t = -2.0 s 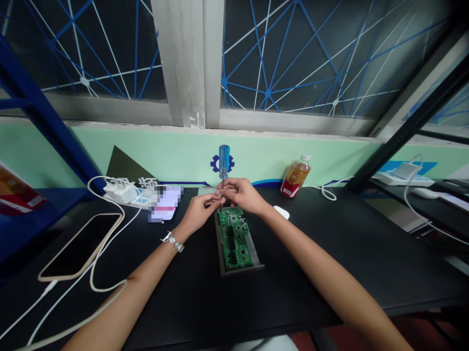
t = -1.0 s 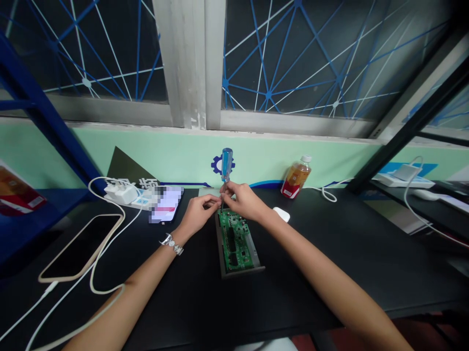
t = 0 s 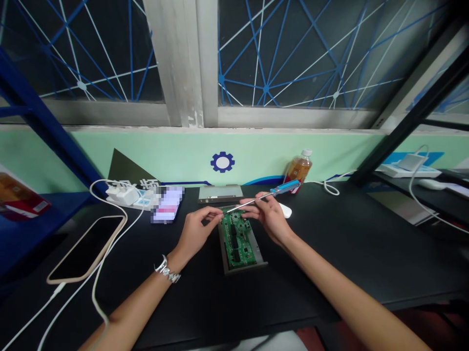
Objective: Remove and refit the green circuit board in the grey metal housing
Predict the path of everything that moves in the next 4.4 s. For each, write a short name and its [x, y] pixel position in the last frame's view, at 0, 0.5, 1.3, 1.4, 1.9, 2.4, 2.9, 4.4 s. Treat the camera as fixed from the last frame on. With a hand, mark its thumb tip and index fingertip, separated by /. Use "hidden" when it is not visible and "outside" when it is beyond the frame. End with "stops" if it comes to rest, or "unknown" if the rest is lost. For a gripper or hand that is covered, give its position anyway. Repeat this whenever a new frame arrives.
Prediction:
blue-handled screwdriver: [268, 195] [269, 196] [272, 196] [269, 197] [270, 197] [269, 197] [270, 195] [267, 177]
grey metal housing with green circuit board: [241, 239] [241, 239] [241, 239] [241, 239] [241, 239] [241, 239] [241, 239] [230, 241]
small screw: [223, 213] [221, 212] hidden hidden hidden hidden hidden [186, 222]
left hand: [223, 216]/[223, 215] [220, 216]/[221, 212] [194, 213]/[196, 216] [190, 216]/[192, 218] [191, 220]/[194, 216] [189, 220]/[193, 222] [192, 222]/[198, 215] [224, 208]/[229, 204]
right hand: [255, 198]/[261, 199] [255, 198]/[261, 199] [263, 191]/[265, 197] [260, 193]/[263, 199] [255, 197]/[260, 202] [255, 197]/[260, 202] [257, 195]/[262, 200] [252, 188]/[255, 190]

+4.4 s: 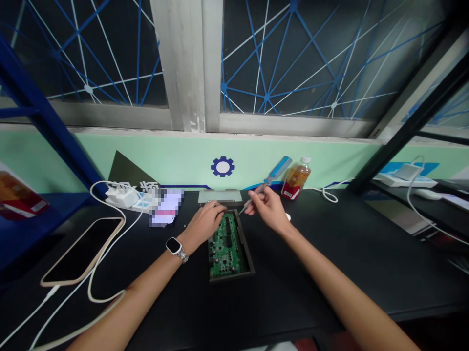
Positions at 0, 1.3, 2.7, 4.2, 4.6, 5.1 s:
blue-handled screwdriver: [266, 183] [232, 176] stops
left hand: [222, 212]/[228, 209] [215, 214]/[223, 211] [229, 208]/[232, 207] [221, 213]/[229, 208] [229, 206]/[234, 206] [233, 207]/[230, 205]
right hand: [251, 193]/[254, 196] [226, 190]/[227, 194] [227, 191]/[227, 195] [227, 180]/[232, 185] [226, 188]/[229, 185] [227, 191]/[226, 196]

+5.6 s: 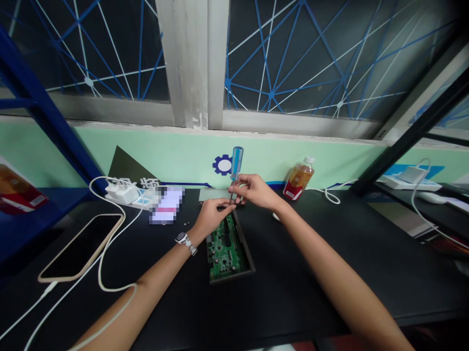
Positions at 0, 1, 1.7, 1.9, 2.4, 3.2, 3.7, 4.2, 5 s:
blue-handled screwdriver: [234, 175] [240, 174] [234, 176] [235, 176] [235, 174] [266, 204] stops
left hand: [236, 206]/[238, 204] [235, 206]/[236, 205] [236, 206]/[238, 210] [234, 206]/[237, 206] [230, 205]/[232, 205] [218, 221]/[219, 217] [220, 222]/[220, 222] stops
right hand: [229, 190]/[232, 191] [231, 193]/[235, 194] [229, 196]/[232, 196] [230, 195]/[233, 196] [229, 192]/[231, 196] [252, 205]/[258, 206] stops

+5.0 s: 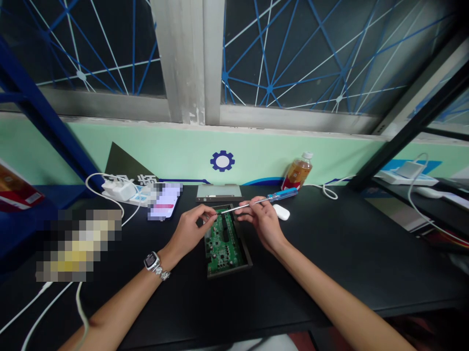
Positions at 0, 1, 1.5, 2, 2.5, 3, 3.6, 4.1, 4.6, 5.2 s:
blue-handled screwdriver: [264, 201] [263, 203] [260, 205] [270, 199] [268, 199] [268, 199] [266, 199] [236, 168] [219, 172] [221, 172]
grey metal housing with green circuit board: [225, 240] [225, 240] [225, 240] [225, 240] [225, 240] [225, 240] [225, 240] [236, 239] stops
small screw: [218, 214] [218, 214] [216, 215] [186, 217] [185, 219] hidden hidden hidden hidden hidden
left hand: [216, 218]/[215, 217] [215, 218]/[215, 218] [213, 217]/[215, 217] [185, 214]/[186, 217] [186, 220]/[191, 215] [185, 219]/[190, 222] [215, 207]/[219, 209] [220, 204]/[226, 204] [217, 205]/[222, 204] [218, 206]/[222, 204]
right hand: [250, 202]/[256, 203] [250, 202]/[255, 204] [248, 201]/[250, 207] [260, 194]/[263, 199] [254, 198]/[258, 202] [253, 197]/[257, 203] [254, 198]/[256, 203] [223, 181]/[226, 186] [214, 188]/[215, 192] [215, 187]/[216, 192]

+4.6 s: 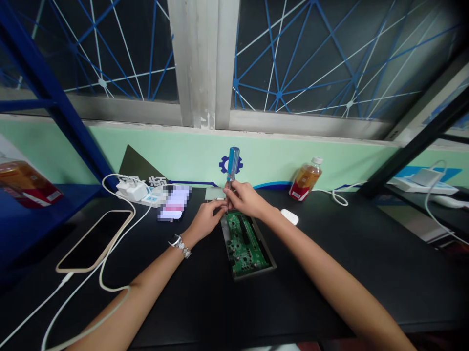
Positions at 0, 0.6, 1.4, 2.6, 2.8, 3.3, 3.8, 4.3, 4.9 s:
right hand: [225, 191]/[226, 195] [226, 191]/[227, 195] [227, 180]/[239, 184] [225, 182]/[231, 183] [227, 182]/[230, 183] [231, 183]/[228, 180] [227, 189]/[229, 195] [226, 190]/[225, 193] [226, 189]/[224, 186]

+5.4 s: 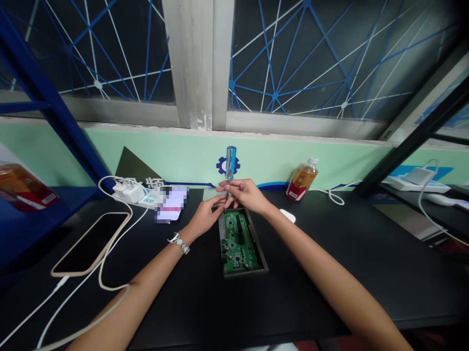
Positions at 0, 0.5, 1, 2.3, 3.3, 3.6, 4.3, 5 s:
blue-handled screwdriver: [229, 175] [231, 177] [229, 177] [228, 176] [236, 177] [258, 176] [265, 207] [267, 207]
left hand: [228, 205]/[232, 197] [232, 205]/[228, 205] [232, 205]/[232, 206] [229, 204]/[230, 203] [226, 205]/[226, 204] [220, 215]/[222, 211] [224, 222]/[226, 223] [224, 221]/[224, 222]
right hand: [224, 187]/[219, 188] [225, 193]/[228, 200] [224, 195]/[224, 195] [223, 193]/[221, 190] [226, 192]/[228, 197] [245, 181]/[245, 189] [251, 210]/[260, 209] [252, 209]/[262, 208]

